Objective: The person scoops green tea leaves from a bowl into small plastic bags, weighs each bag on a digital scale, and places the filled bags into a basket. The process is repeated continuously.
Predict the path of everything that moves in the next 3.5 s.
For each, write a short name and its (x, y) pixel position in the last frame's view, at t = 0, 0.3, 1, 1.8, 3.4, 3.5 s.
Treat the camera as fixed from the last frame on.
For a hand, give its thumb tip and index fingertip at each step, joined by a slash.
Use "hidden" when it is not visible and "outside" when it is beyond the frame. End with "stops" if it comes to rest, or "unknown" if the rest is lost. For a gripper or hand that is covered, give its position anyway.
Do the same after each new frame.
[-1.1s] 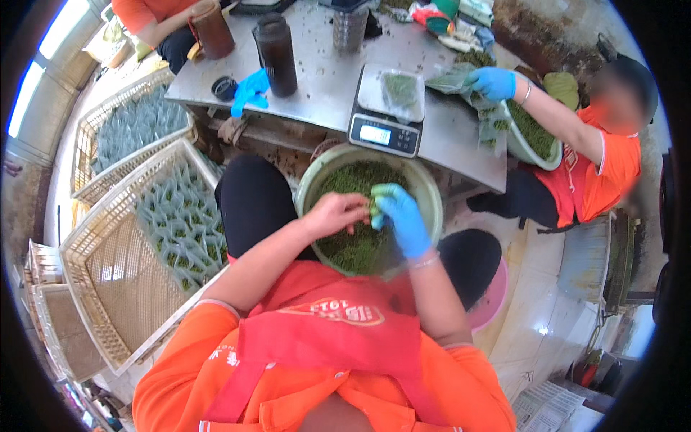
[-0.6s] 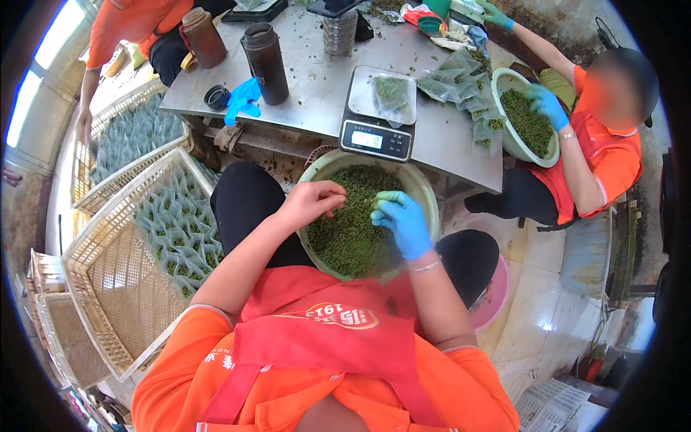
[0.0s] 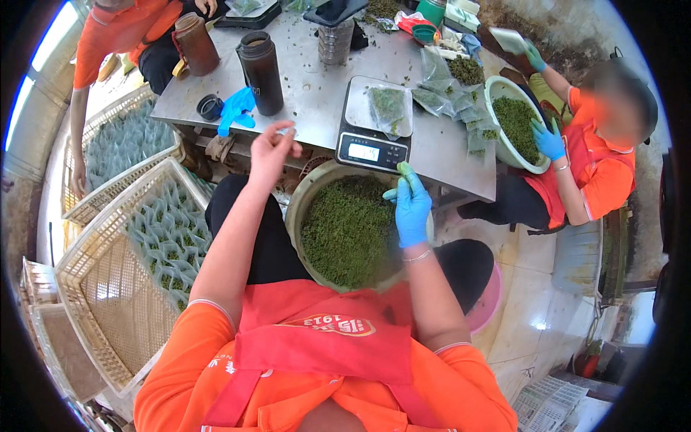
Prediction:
small plastic bag of tea leaves: (387, 108) (388, 105) (314, 142) (309, 141) (139, 235) (139, 235)
left hand: (294, 132)/(295, 126) (305, 147)/(304, 140) (314, 157)/(307, 125) (321, 153)/(297, 128) (144, 237)/(136, 246) (145, 237)/(135, 245)
right hand: (401, 179)/(402, 164) (387, 140)/(391, 128) (319, 163)/(317, 156) (359, 132)/(360, 130) (395, 200)/(389, 187) (392, 202)/(386, 190)

